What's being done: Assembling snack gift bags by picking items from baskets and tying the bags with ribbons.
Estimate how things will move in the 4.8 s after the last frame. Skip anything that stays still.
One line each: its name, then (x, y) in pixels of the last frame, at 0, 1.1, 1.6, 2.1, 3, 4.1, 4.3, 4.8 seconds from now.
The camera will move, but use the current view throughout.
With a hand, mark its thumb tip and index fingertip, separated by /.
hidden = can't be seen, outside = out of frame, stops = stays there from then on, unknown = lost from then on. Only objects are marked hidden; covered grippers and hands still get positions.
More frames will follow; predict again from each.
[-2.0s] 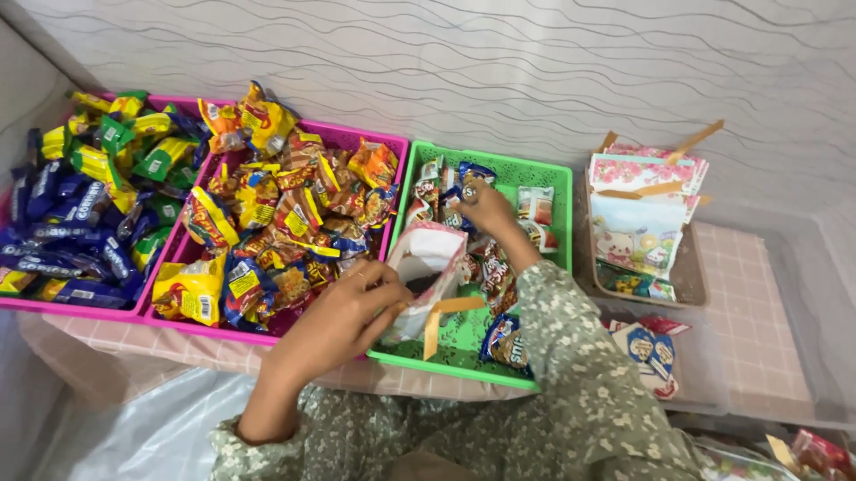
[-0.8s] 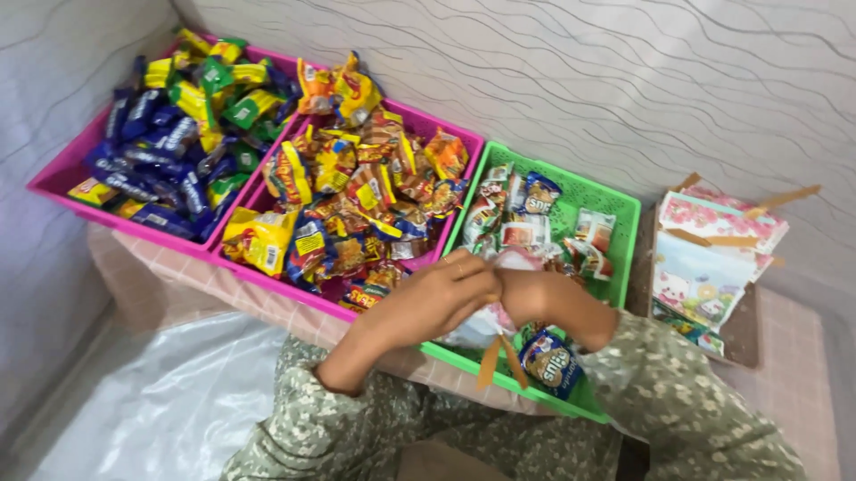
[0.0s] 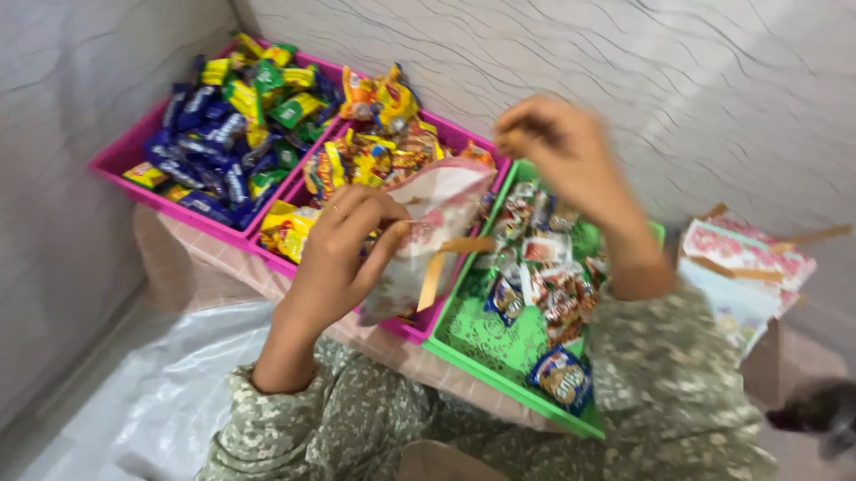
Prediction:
pink floral gift bag with gold ribbon: (421, 240) (363, 228) (360, 264) (351, 273) (378, 273) (317, 227) (197, 149) (163, 103)
yellow snack packet with blue edge: (366, 156) (392, 121) (390, 175) (405, 178) (404, 219) hidden hidden hidden
left hand: (408, 230)/(409, 227) (369, 241)/(375, 240) (364, 223)/(366, 228) (354, 235)/(358, 240) (363, 238)/(396, 240) (290, 192)/(288, 177) (171, 110)/(158, 95) (135, 73)/(126, 67)
right hand: (505, 146)/(496, 132) (399, 106)/(392, 93) (407, 138)/(378, 144) (423, 148)/(390, 146) (409, 204)/(395, 200) (356, 166)/(349, 179) (295, 26)/(276, 20) (269, 157)/(268, 157)

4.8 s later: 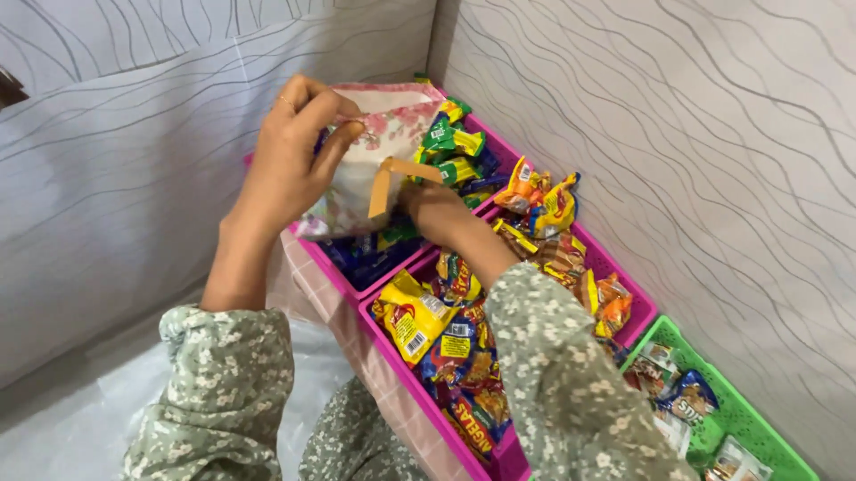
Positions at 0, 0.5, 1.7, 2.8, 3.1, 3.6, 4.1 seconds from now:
pink floral gift bag with gold ribbon: (368, 160) (376, 172) (394, 204) (384, 205) (387, 215) (374, 210) (410, 183)
left hand: (358, 129)/(355, 123) (369, 148)/(367, 138) (393, 161)/(390, 163) (397, 142)/(390, 148) (399, 158)/(399, 156) (398, 144)/(392, 152) (391, 128)/(399, 119)
right hand: (410, 205)/(408, 202) (426, 227)/(430, 198) (414, 182)/(396, 184) (446, 193)/(440, 189) (451, 201)/(451, 202) (399, 202)/(428, 171) (468, 169)/(468, 167)

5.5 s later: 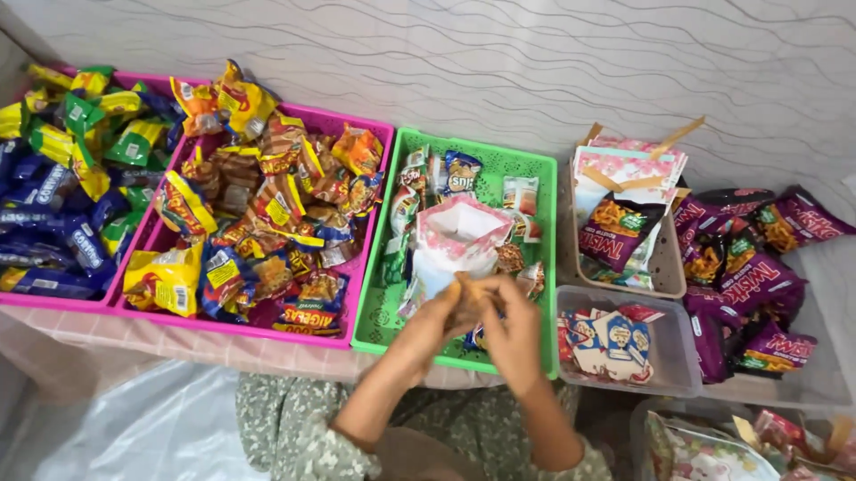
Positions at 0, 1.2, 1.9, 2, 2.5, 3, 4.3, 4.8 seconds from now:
pink floral gift bag with gold ribbon: (455, 251) (454, 267) (448, 281) (447, 284) (448, 282) (453, 283) (460, 284) (475, 285)
left hand: (455, 280)/(476, 298) (464, 273)/(476, 284) (445, 315)/(452, 321) (444, 317)/(450, 323) (441, 321)/(445, 311) (453, 323)/(457, 319) (449, 310)/(460, 295) (456, 317)/(479, 299)
right hand: (482, 298)/(471, 285) (449, 399)/(452, 399) (456, 309)/(450, 305) (452, 313)/(450, 310) (465, 323)/(460, 314) (476, 326)/(473, 324) (556, 306)/(553, 293) (585, 338)/(583, 325)

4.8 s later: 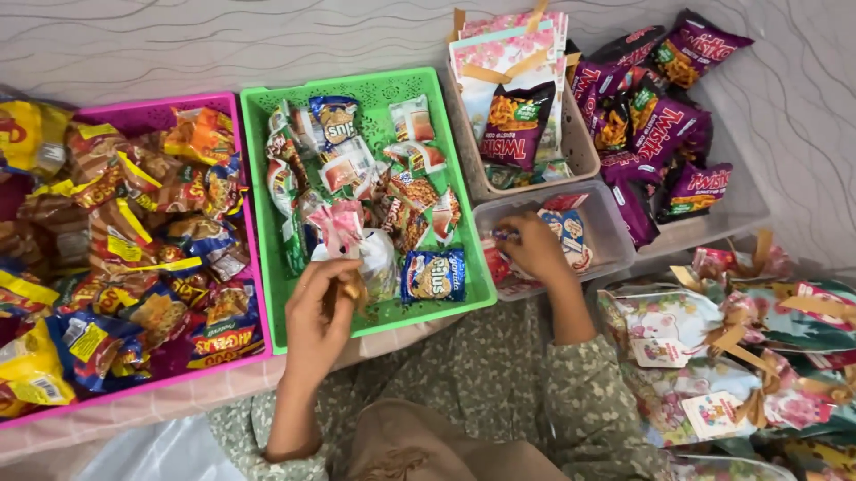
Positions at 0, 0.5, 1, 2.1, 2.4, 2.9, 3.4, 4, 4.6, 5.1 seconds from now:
pink floral gift bag with gold ribbon: (353, 250) (346, 250) (339, 246) (330, 246) (330, 245) (346, 256) (338, 248) stops
blue and white gift tag: hidden (532, 222) (503, 225) (376, 265) (370, 271) (367, 292) (365, 301) (364, 300) (365, 304) hidden
left hand: (348, 290)/(361, 265) (350, 287)/(364, 276) (363, 286)/(381, 272) (375, 284)/(367, 272) (355, 276)/(354, 273) (334, 277)/(332, 272) (343, 278)/(345, 274) (350, 276)/(329, 256) (347, 279)/(349, 281) (335, 273)/(343, 270)
right hand: (507, 243)/(502, 231) (545, 219)/(540, 195) (506, 218)/(500, 190) (384, 282)/(371, 251) (387, 269)/(377, 246) (417, 288)/(400, 274) (374, 263)/(363, 263) (359, 271)/(347, 265) (355, 259)/(345, 261) (375, 266)/(365, 255)

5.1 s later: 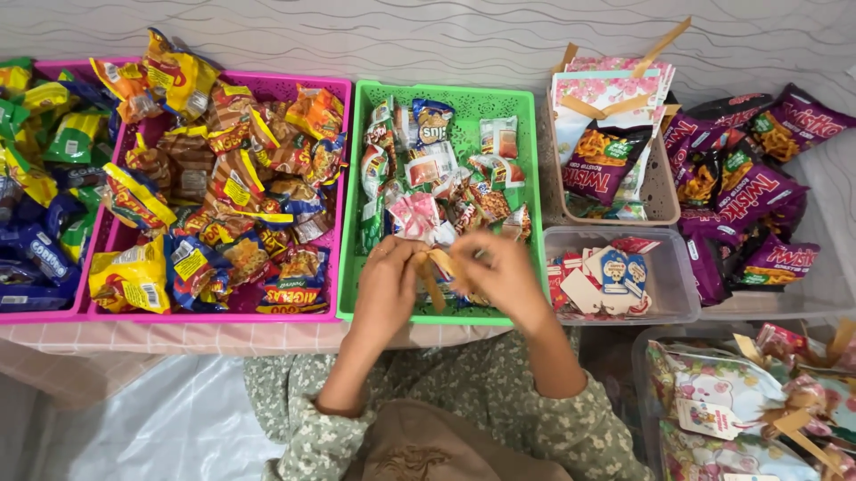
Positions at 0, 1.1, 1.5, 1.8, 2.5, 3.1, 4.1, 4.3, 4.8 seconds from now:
pink floral gift bag with gold ribbon: (423, 238) (424, 258) (429, 255) (431, 254) (433, 258) (438, 243) outside outside outside
blue and white gift tag: hidden (449, 288) (458, 287) (462, 289) (462, 283) (463, 277) outside outside outside
left hand: (422, 257)/(429, 257) (373, 235)/(345, 235) (448, 277)/(419, 236) (453, 276)/(426, 241) (448, 271)/(425, 236) (447, 258)/(428, 215) (438, 290)/(444, 273) (425, 294)/(430, 280) (415, 294)/(421, 278)
right hand: (457, 261)/(450, 249) (484, 249)/(478, 246) (480, 244)/(483, 237) (452, 264)/(460, 254) (475, 256)/(472, 244) (480, 285)/(477, 233) outside outside outside

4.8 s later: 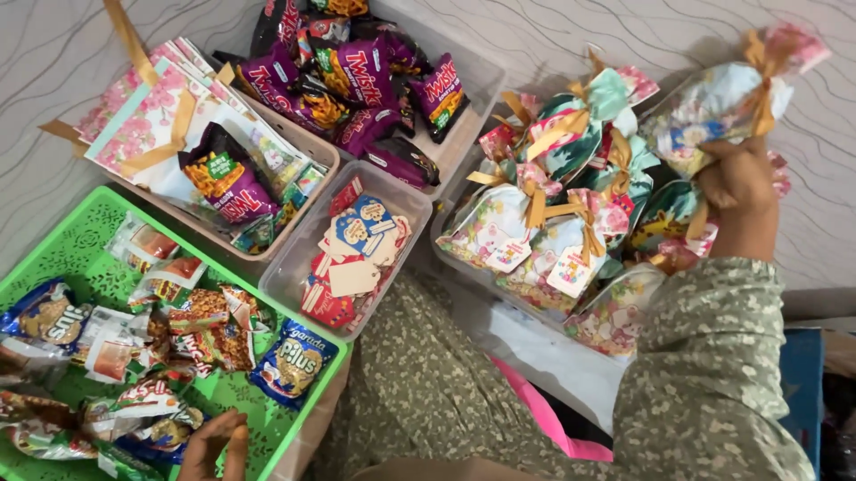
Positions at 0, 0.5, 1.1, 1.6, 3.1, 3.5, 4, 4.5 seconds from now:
pink floral gift bag with gold ribbon: (722, 107) (724, 111) (718, 131) hidden hidden hidden hidden hidden
blue and white gift tag: (691, 138) (690, 149) (689, 164) hidden hidden hidden hidden hidden
pink floral gift bag with gold ribbon: (163, 134) (163, 134) (163, 134) (163, 134) (163, 134) (181, 157) outside outside
left hand: (244, 436)/(232, 419) (245, 438)/(232, 420) (236, 434)/(227, 422) (232, 468)/(219, 453) (215, 467)/(206, 453) (210, 471)/(203, 456) outside/(156, 476) outside
right hand: (714, 144)/(736, 139) (732, 143)/(846, 79) (728, 158)/(798, 119) unknown

